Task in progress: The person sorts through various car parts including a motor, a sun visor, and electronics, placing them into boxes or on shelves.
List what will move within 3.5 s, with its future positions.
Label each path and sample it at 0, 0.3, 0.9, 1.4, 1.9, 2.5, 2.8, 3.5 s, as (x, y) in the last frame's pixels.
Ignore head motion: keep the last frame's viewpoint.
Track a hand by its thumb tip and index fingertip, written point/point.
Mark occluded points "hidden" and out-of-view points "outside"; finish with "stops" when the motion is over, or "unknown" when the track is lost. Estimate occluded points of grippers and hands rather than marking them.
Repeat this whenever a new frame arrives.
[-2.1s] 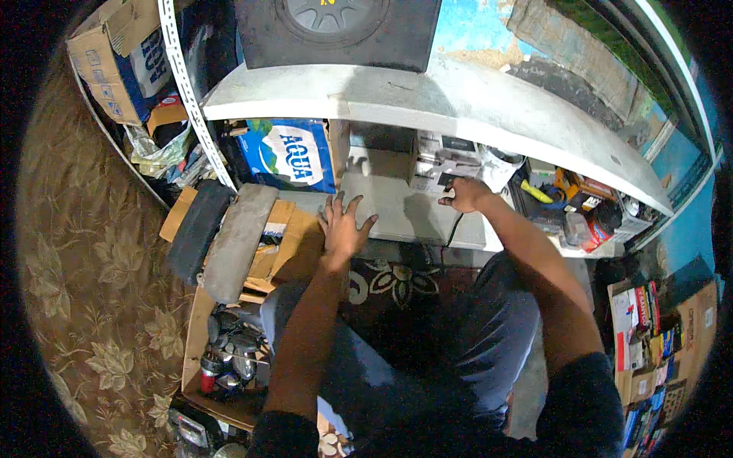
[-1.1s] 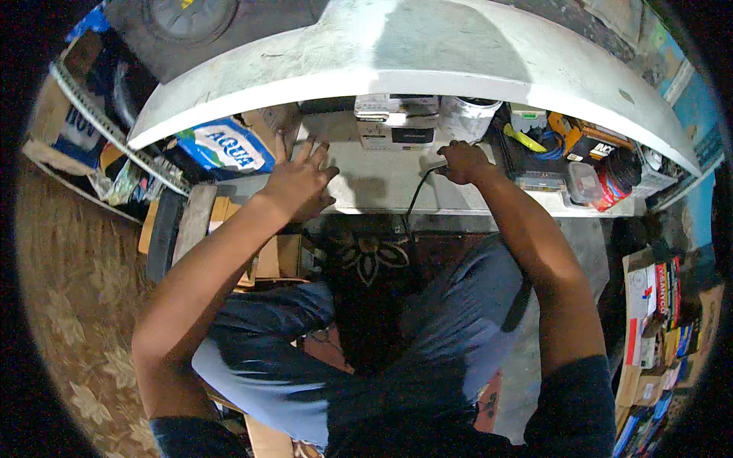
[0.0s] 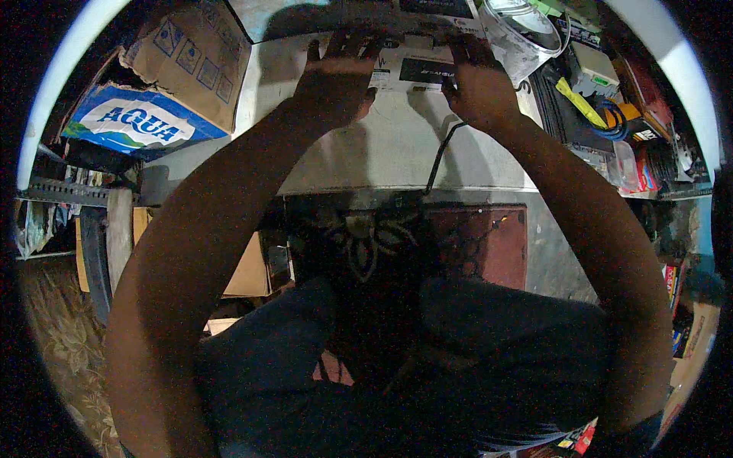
white Sansui box: (407, 44) (411, 37) (409, 45) (400, 109) (398, 114) (472, 162) (475, 163) (463, 155)
left hand: (367, 88)/(383, 36) (370, 71)/(376, 36) (365, 58)/(378, 37) (352, 173)/(363, 157) (335, 194)/(364, 154) (388, 230)/(423, 164) (396, 241)/(421, 165) (426, 156)/(409, 102)
right hand: (448, 81)/(450, 39) (441, 69)/(439, 32) (441, 87)/(448, 75) (458, 172)/(451, 156) (465, 185)/(451, 168) (539, 142)/(524, 127) (534, 153)/(534, 119) (499, 151)/(524, 127)

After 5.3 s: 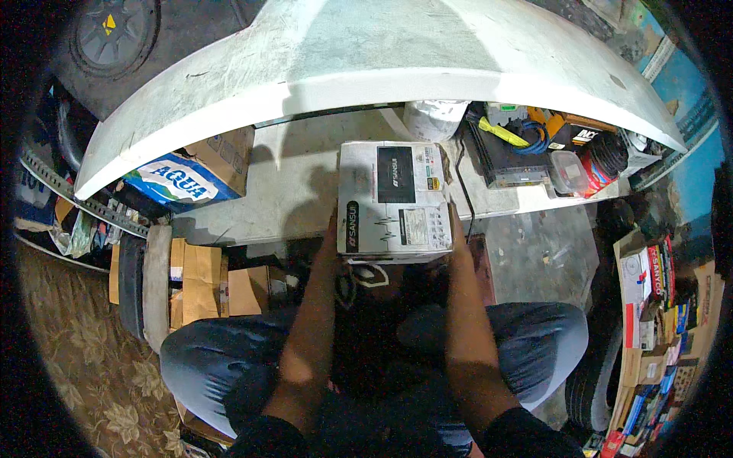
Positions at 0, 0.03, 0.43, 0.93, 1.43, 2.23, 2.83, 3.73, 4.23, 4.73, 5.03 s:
white Sansui box: (394, 200) (395, 200) (391, 203) (491, 226) (649, 253) (611, 309) (614, 304) hidden hidden hidden hidden
left hand: (344, 206)/(350, 200) (346, 205)/(352, 199) (346, 207)/(353, 203) (432, 215)/(436, 205) (614, 187)/(624, 209) (595, 229)/(594, 250) (617, 248)/(597, 267) unknown
right hand: (448, 194)/(426, 193) (450, 196)/(428, 195) (445, 208)/(425, 207) (532, 251)/(511, 236) (654, 336)/(647, 297) (636, 379)/(622, 359) (608, 374)/(596, 363) unknown

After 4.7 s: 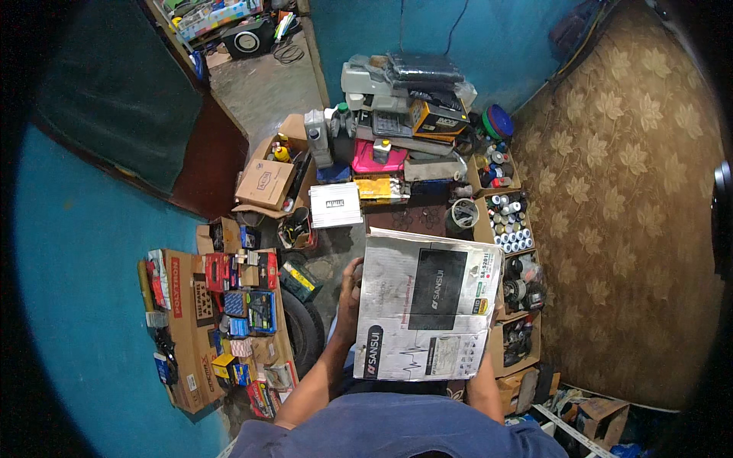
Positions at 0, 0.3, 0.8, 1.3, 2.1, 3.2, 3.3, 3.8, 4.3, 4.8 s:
white Sansui box: (426, 307) (430, 255) (419, 223) (406, 232) (390, 224) (379, 225) (378, 223) (375, 219) stops
left hand: (364, 281)/(361, 259) (366, 220)/(364, 209) (368, 223)/(383, 227) (372, 232)/(378, 234) (376, 232)/(369, 236) (378, 241)/(371, 250) (378, 240)/(372, 252) (372, 251)/(365, 255) (366, 258)/(359, 262) (379, 268)/(369, 271)
right hand: (471, 296)/(463, 284) (477, 250)/(468, 243) (450, 206)/(448, 208) (430, 217)/(425, 223) (406, 224)/(410, 225) (388, 236)/(392, 234) (391, 235)/(396, 233) (420, 214)/(424, 208) (448, 186)/(445, 179) (440, 161)/(434, 155)

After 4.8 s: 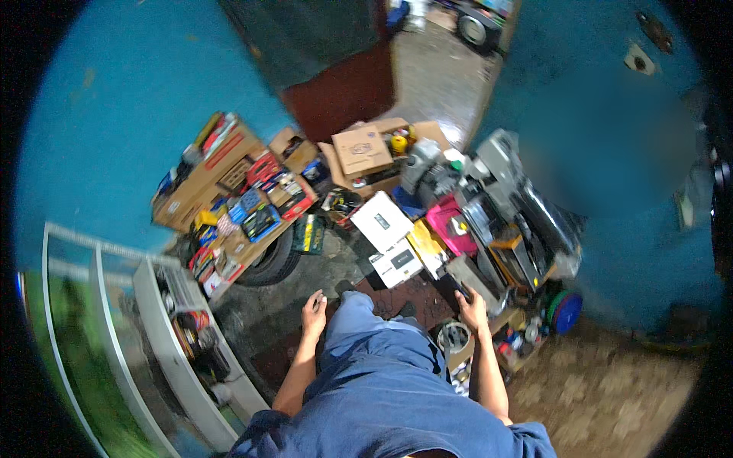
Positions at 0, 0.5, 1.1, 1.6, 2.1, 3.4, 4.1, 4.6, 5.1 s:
left hand: (325, 298)/(321, 291) (302, 313)/(295, 308) (250, 355)/(250, 353) (255, 368)/(256, 368) (238, 377)/(239, 378) (240, 423)/(244, 423) (234, 408)/(236, 408) (251, 375)/(247, 375) (251, 375)/(248, 373)
right hand: (458, 294)/(464, 283) (410, 259)/(409, 249) (271, 277)/(270, 269) (246, 280)/(248, 277) (197, 279)/(195, 280) (189, 378)/(192, 377) (214, 374)/(212, 372) (233, 361)/(230, 361) (236, 354)/(233, 353)

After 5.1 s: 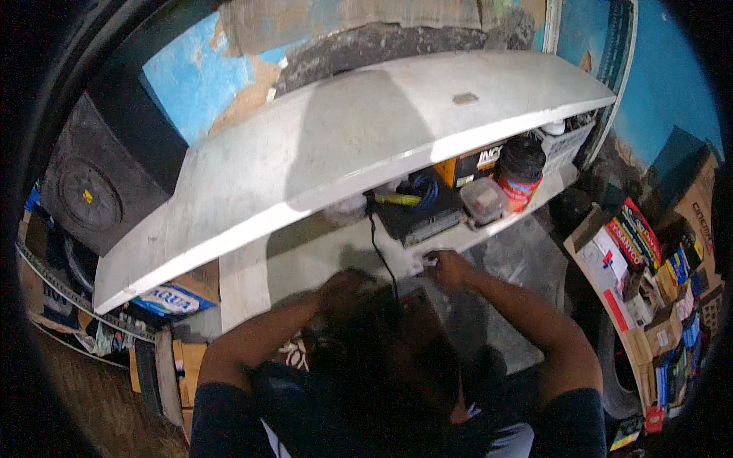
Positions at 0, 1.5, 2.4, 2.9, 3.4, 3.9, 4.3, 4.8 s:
white bucket of metal parts: (346, 211) (346, 211) (346, 209) (354, 250) (363, 268) (362, 264) stops
left hand: (372, 296)/(376, 283) (337, 236)/(338, 212) (343, 233)/(345, 225) (354, 297)/(363, 269) (355, 272)/(354, 258) (374, 263)/(374, 238) (370, 262)/(381, 248) (364, 251)/(365, 242)
right hand: (428, 269)/(428, 257) (380, 227)/(376, 207) (371, 230)/(371, 222) (397, 265)/(394, 257) (399, 271)/(401, 258) (391, 249)/(385, 231) (399, 249)/(402, 240) (402, 245)/(399, 234)

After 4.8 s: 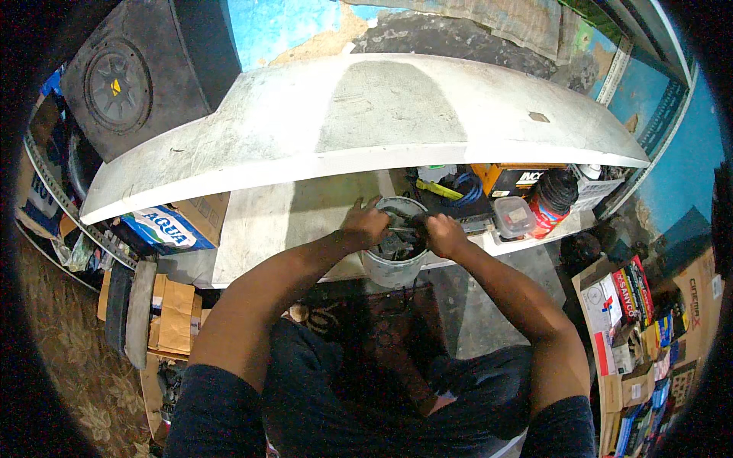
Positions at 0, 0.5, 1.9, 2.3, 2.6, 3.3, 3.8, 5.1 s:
white bucket of metal parts: (395, 239) (398, 239) (406, 242) (496, 284) (554, 295) (611, 285) (637, 329) hidden
left hand: (386, 231)/(388, 222) (393, 217)/(394, 210) (377, 235)/(379, 205) (466, 264)/(481, 234) (529, 270)/(539, 243) (593, 251)/(600, 234) (631, 299)/(634, 282) outside
right hand: (425, 235)/(424, 223) (427, 218)/(434, 213) (436, 247)/(438, 247) (530, 298)/(532, 295) (585, 312)/(588, 299) (596, 336)/(650, 290) (619, 379)/(635, 369) unknown

